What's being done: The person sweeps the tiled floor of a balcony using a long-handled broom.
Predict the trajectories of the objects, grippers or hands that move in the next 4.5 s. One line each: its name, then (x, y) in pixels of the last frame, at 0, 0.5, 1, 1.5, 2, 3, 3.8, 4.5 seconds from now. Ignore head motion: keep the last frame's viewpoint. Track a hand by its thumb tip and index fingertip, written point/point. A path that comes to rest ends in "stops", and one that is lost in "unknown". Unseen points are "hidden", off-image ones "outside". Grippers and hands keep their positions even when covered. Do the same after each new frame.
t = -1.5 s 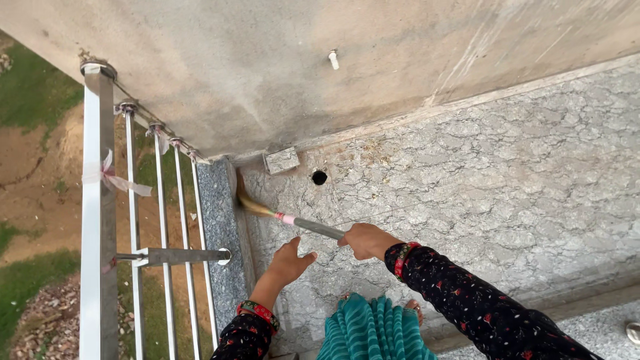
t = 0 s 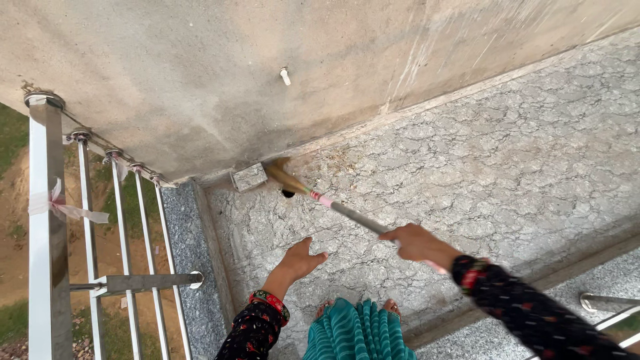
grass broom with grey and pink handle: (334, 206) (399, 208) (397, 209) (315, 213) (277, 242) (308, 222) (287, 216) (259, 228)
left hand: (327, 255)/(307, 237) (319, 256)/(300, 237) (325, 253)/(308, 233) (311, 255)/(292, 237) (298, 268)/(278, 255) (307, 266)/(285, 254) (299, 266)/(277, 255) (288, 250)/(262, 228)
right hand: (402, 251)/(381, 237) (451, 252)/(437, 238) (485, 245)/(455, 228) (411, 234)/(382, 220) (345, 252)/(317, 247) (373, 226)/(355, 223) (330, 249)/(315, 238) (278, 236)/(280, 230)

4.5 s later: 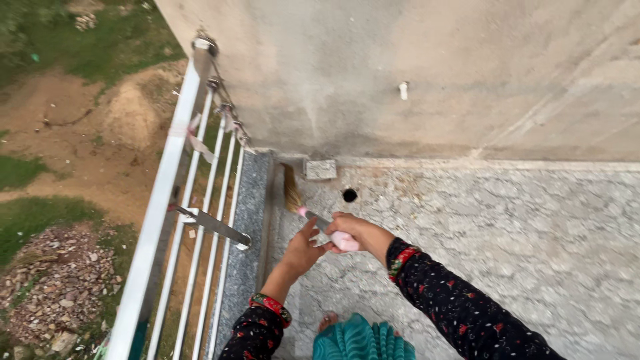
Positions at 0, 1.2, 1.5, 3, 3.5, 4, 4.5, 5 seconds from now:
grass broom with grey and pink handle: (309, 215) (401, 201) (446, 205) (490, 257) (447, 275) (538, 295) (439, 251) (523, 261)
left hand: (331, 246)/(313, 216) (345, 245)/(335, 225) (365, 245)/(356, 223) (387, 263)/(381, 241) (418, 272)/(413, 249) (433, 280)/(429, 256) (431, 272)/(429, 250) (418, 249)/(417, 232)
right hand: (324, 229)/(326, 225) (434, 209)/(427, 204) (458, 242)/(447, 229) (501, 337)/(490, 310) (475, 352)/(462, 329) outside/(528, 341) (480, 346)/(466, 318) (504, 322)/(503, 303)

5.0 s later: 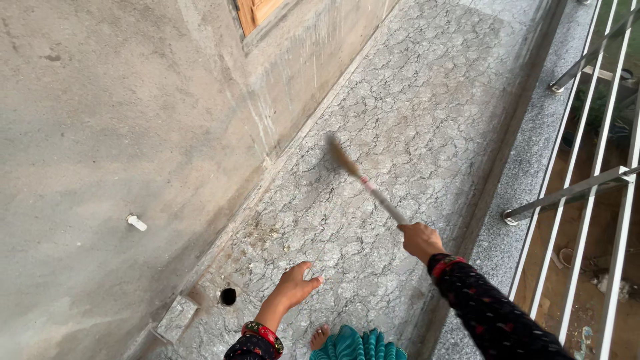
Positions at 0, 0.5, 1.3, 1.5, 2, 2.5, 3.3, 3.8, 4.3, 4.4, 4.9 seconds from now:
grass broom with grey and pink handle: (375, 193) (361, 219) (365, 173) (413, 155) (375, 213) (455, 197) (403, 226) (437, 171) (383, 210) (402, 211) (418, 168)
left hand: (322, 279)/(308, 264) (330, 269)/(320, 253) (329, 266)/(309, 252) (337, 260)/(317, 247) (366, 241)/(348, 225) (365, 236)/(348, 219) (374, 235)/(357, 217) (356, 227)/(339, 212) (364, 220)/(346, 205) (363, 221)/(347, 206) (355, 224)/(334, 206)
right hand: (411, 240)/(398, 228) (457, 248)/(442, 235) (429, 199)/(410, 191) (449, 194)/(436, 186) (458, 252)/(447, 244) (514, 244)/(497, 233) (477, 268)/(464, 259) (475, 221)/(468, 211) (444, 249)/(431, 241) (464, 251)/(452, 243) (467, 215)/(454, 205)

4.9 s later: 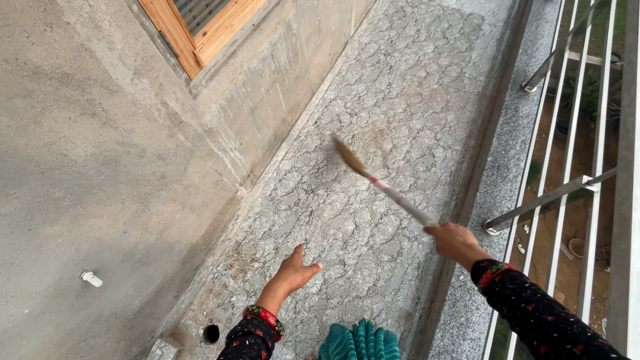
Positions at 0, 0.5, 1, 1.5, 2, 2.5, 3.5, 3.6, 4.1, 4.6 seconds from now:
grass broom with grey and pink handle: (388, 191) (337, 237) (371, 172) (344, 239) (400, 178) (388, 241) (366, 263) (385, 264) (379, 235) (407, 305)
left hand: (321, 266)/(300, 245) (318, 277)/(297, 257) (309, 284)/(290, 266) (321, 279)/(303, 261) (326, 274)/(307, 254) (355, 260)/(338, 234) (343, 261)/(340, 233) (346, 266)/(344, 236) (353, 288)/(353, 257) (349, 324)/(354, 288)
right hand: (442, 239)/(429, 227) (408, 264)/(387, 256) (416, 228)/(402, 213) (414, 271)/(396, 263) (426, 234)/(419, 218) (464, 288)/(441, 275) (422, 327)/(406, 308) (437, 334)/(421, 313) (407, 330)/(398, 302) outside/(418, 358)

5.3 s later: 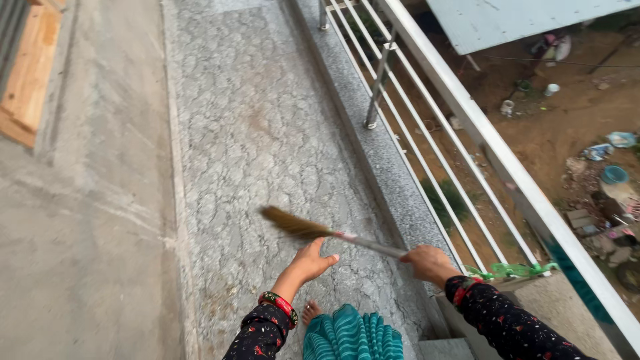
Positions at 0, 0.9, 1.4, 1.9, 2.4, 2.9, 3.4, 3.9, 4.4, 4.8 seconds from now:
grass broom with grey and pink handle: (356, 240) (280, 191) (294, 206) (283, 255) (283, 264) (285, 293) (257, 232) (275, 260) (223, 247) (251, 226)
left hand: (337, 258)/(320, 237) (317, 221)/(319, 223) (286, 274)/(276, 264) (244, 302)/(244, 292) (246, 294)/(240, 289) (221, 305)/(211, 296) (226, 269)/(225, 272) (225, 296)/(213, 301) (193, 278)/(190, 284) (213, 271)/(203, 277)
right hand: (419, 264)/(400, 257) (314, 246)/(325, 229) (361, 212)/(370, 205) (359, 212)/(370, 209) (367, 218)/(374, 204) (365, 220)/(375, 212) (368, 227)/(380, 216) (362, 230)/(374, 225) (360, 238)/(371, 234) (358, 216)/(353, 197)

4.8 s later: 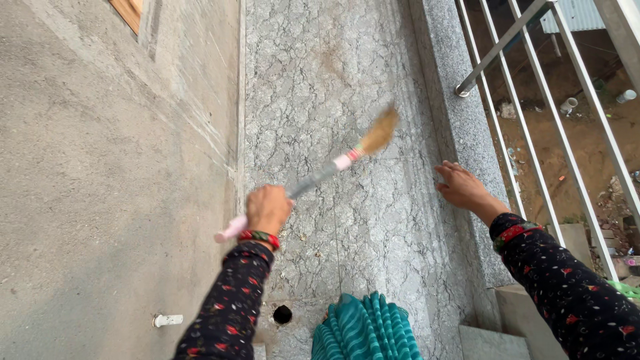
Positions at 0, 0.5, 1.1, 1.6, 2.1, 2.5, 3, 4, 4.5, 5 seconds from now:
grass broom with grey and pink handle: (333, 168) (329, 191) (380, 145) (355, 155) (373, 141) (363, 158) (373, 128) (363, 122) (335, 87) (365, 136)
left hand: (288, 203)/(276, 206) (287, 207)/(284, 207) (334, 169)/(324, 172) (326, 175)/(319, 177) (324, 160)/(317, 159) (325, 177)/(322, 175) (338, 159)/(329, 162) (321, 142)/(317, 145) (304, 115)/(299, 119) (327, 143)/(322, 141)
right hand: (438, 186)/(437, 166) (444, 163)/(441, 143) (446, 141)/(440, 126) (455, 142)/(450, 128) (447, 135)/(443, 122) (453, 138)/(448, 125) (445, 138)/(442, 128) (426, 130)/(425, 119) (424, 124)/(424, 115) (424, 118)/(422, 111)

